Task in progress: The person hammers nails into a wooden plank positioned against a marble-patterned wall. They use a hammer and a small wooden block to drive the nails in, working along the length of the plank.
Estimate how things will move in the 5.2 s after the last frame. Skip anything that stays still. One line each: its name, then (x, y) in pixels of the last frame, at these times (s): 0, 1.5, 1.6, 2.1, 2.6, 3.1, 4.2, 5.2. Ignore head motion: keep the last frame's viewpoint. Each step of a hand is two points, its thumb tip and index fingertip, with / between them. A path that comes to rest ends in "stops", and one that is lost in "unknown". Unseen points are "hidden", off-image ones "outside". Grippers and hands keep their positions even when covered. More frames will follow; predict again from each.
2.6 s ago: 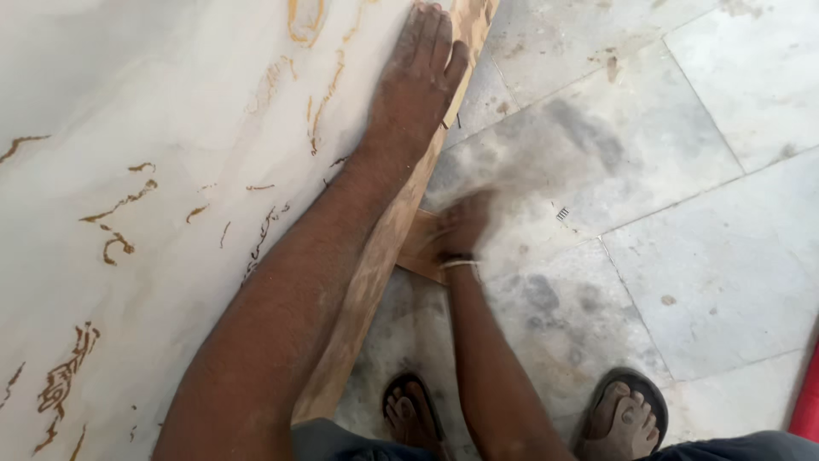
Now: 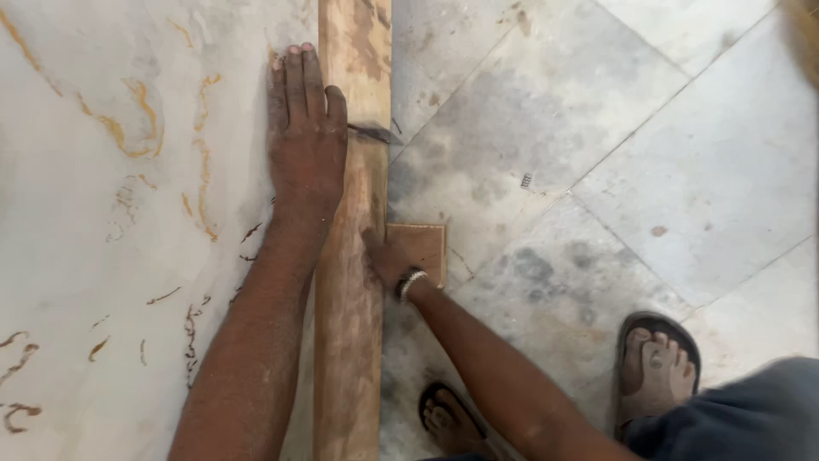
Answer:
hammer with wooden handle: (376, 195) (482, 151) (519, 163) (369, 186) (405, 188) (426, 169) (449, 184) (360, 222)
left hand: (328, 120)/(321, 85) (337, 118)/(341, 82) (333, 122)/(336, 82) (313, 134)/(331, 87) (323, 127)/(326, 91) (315, 133)/(319, 100) (365, 196)/(349, 144) (381, 264)/(378, 235)
right hand: (393, 247)/(392, 219) (453, 181)/(432, 197) (463, 171)/(438, 185) (399, 195)/(386, 214) (415, 189)/(405, 206) (426, 190)/(414, 206) (441, 196)/(432, 207) (385, 221)/(375, 237)

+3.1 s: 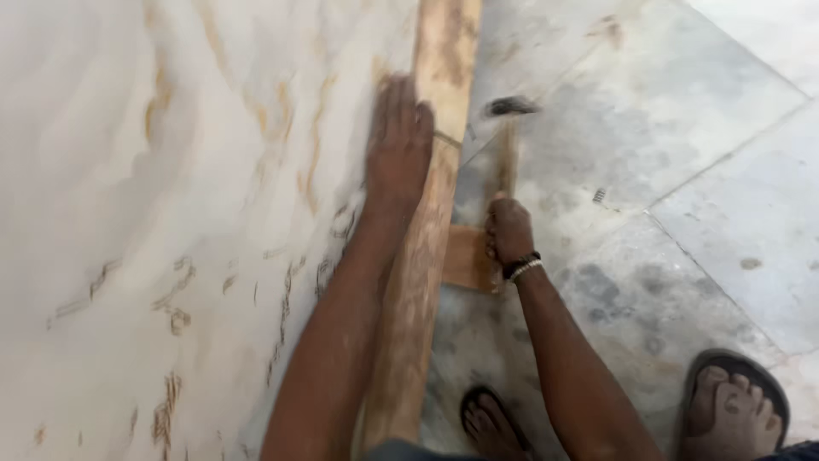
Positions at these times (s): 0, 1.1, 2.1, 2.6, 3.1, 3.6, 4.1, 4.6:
hammer with wooden handle: (505, 179) (526, 197) (434, 222) (455, 210) (496, 191) (556, 177) (719, 293) hidden
left hand: (408, 134)/(417, 103) (440, 198)/(433, 147) (444, 266)/(446, 237) (445, 254)/(447, 231) (435, 230)/(439, 200) (449, 187)/(419, 137) (751, 162)/(728, 78) (762, 260)/(708, 151)
right hand: (502, 200)/(487, 214) (517, 208)/(505, 218) (458, 225)/(445, 239) (458, 226)/(455, 242) (491, 202)/(483, 213) (543, 205)/(558, 197) (773, 320)/(777, 299) outside

